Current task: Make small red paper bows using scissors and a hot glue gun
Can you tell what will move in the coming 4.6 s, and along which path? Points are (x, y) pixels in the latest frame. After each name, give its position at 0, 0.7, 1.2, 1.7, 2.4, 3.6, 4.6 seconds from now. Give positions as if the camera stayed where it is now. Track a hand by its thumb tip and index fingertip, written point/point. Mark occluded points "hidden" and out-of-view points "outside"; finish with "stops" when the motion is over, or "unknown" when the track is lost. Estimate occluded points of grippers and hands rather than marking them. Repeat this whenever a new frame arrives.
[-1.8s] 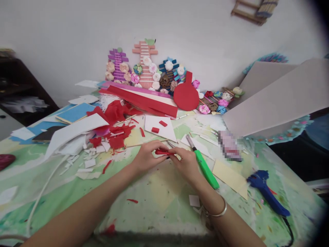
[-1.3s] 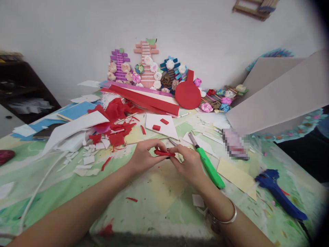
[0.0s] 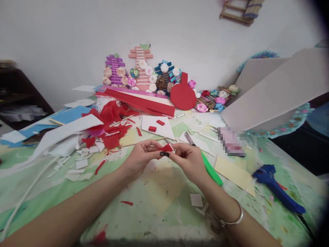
small red paper-covered rectangle: (167, 148) (161, 158) (162, 158) (160, 163) (152, 153) hidden (152, 152)
gold-handled scissors: (170, 144) (170, 144) (170, 144) (170, 144) (170, 144) (170, 144) (177, 151)
left hand: (166, 153)/(162, 149) (166, 150)/(162, 154) (165, 150)/(166, 152) (167, 155)/(163, 155) (158, 143)/(156, 142) (157, 158)/(174, 151) (161, 143)/(159, 144)
right hand: (167, 152)/(166, 150) (167, 154)/(166, 154) (166, 155)/(167, 156) (165, 156)/(168, 160) (191, 134)/(188, 142) (174, 152)/(173, 155) (183, 153)/(183, 152)

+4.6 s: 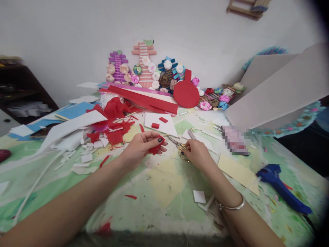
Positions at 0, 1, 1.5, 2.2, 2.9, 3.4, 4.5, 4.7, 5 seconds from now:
small red paper-covered rectangle: (155, 148) (158, 143) (158, 143) (158, 143) (154, 141) (159, 139) (169, 145) (170, 145) (169, 142)
gold-handled scissors: (180, 148) (182, 151) (177, 156) (178, 153) (186, 146) (179, 149) (179, 160) stops
left hand: (165, 139)/(162, 140) (163, 139)/(163, 139) (163, 142)/(165, 139) (163, 142)/(164, 142) (164, 143)/(162, 139) (164, 145)/(160, 137) (166, 143)/(165, 145) (160, 135)/(160, 138) (170, 148)/(171, 145)
right hand: (186, 150)/(186, 149) (170, 155)/(176, 146) (165, 162)/(173, 154) (167, 160)/(177, 159) (174, 147)/(180, 145) (183, 148)/(179, 147) (173, 147)/(171, 143) (174, 146)/(173, 142) (170, 149)/(172, 142)

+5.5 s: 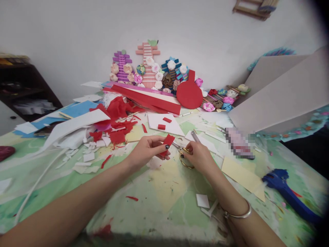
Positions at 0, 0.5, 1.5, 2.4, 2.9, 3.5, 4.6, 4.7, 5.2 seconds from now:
small red paper-covered rectangle: (167, 144) (165, 139) (164, 139) (165, 139) (163, 140) (160, 141) (168, 145) (169, 145) (163, 144)
gold-handled scissors: (183, 152) (184, 153) (181, 158) (179, 158) (179, 156) (182, 147) (182, 150) stops
left hand: (171, 146)/(171, 147) (166, 144)/(167, 144) (166, 139)/(168, 144) (167, 141)/(166, 146) (167, 142)/(165, 146) (170, 145)/(166, 148) (172, 144)/(169, 146) (172, 146)/(170, 146) (167, 141)/(165, 142)
right hand: (185, 152)/(187, 152) (187, 159)/(187, 145) (170, 159)/(172, 161) (168, 159)/(172, 163) (169, 156)/(173, 161) (176, 150)/(179, 148) (187, 150)/(182, 148) (183, 148)/(178, 146) (184, 154)/(185, 150)

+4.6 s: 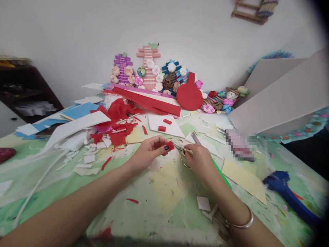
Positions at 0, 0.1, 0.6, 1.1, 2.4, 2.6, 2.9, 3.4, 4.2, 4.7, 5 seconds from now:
small red paper-covered rectangle: (168, 148) (169, 147) (163, 146) (162, 146) (161, 149) stops
gold-handled scissors: (182, 152) (182, 152) (182, 152) (184, 155) (179, 158) stops
left hand: (172, 146)/(169, 148) (172, 148)/(170, 148) (167, 143)/(165, 144) (166, 143)/(166, 147) (165, 142)/(169, 151) (165, 142)/(168, 150) (164, 145)/(169, 150) stops
right hand: (187, 152)/(182, 150) (183, 150)/(178, 148) (184, 156)/(185, 152) (187, 160)/(187, 151) (169, 163)/(176, 157) (169, 164)/(176, 156) (168, 164)/(178, 158) (169, 163)/(178, 159) (168, 162)/(179, 161) (168, 162)/(184, 164) (169, 161)/(185, 165)

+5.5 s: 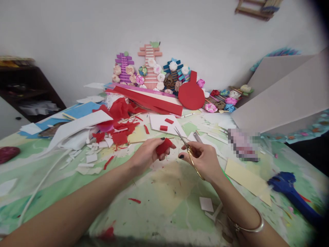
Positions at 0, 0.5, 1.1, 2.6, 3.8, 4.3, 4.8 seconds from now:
gold-handled scissors: (189, 150) (183, 156) (183, 156) (183, 155) (182, 156) (173, 145) (173, 145)
left hand: (164, 139)/(174, 147) (164, 133)/(167, 151) (161, 131)/(169, 151) (167, 150)/(169, 153) (162, 136)/(171, 141) (171, 141)/(173, 141) (172, 141)/(176, 145)
right hand: (177, 154)/(182, 153) (172, 162)/(180, 161) (171, 161)/(185, 164) (172, 161)/(184, 160) (188, 151)/(182, 150) unknown

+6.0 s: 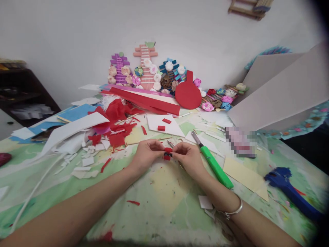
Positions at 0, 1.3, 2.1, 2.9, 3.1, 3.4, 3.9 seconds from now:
left hand: (170, 154)/(164, 151) (170, 153)/(168, 152) (169, 155)/(165, 150) (169, 156)/(168, 155) (167, 158)/(167, 155) (169, 155)/(170, 155) (168, 155)/(168, 159)

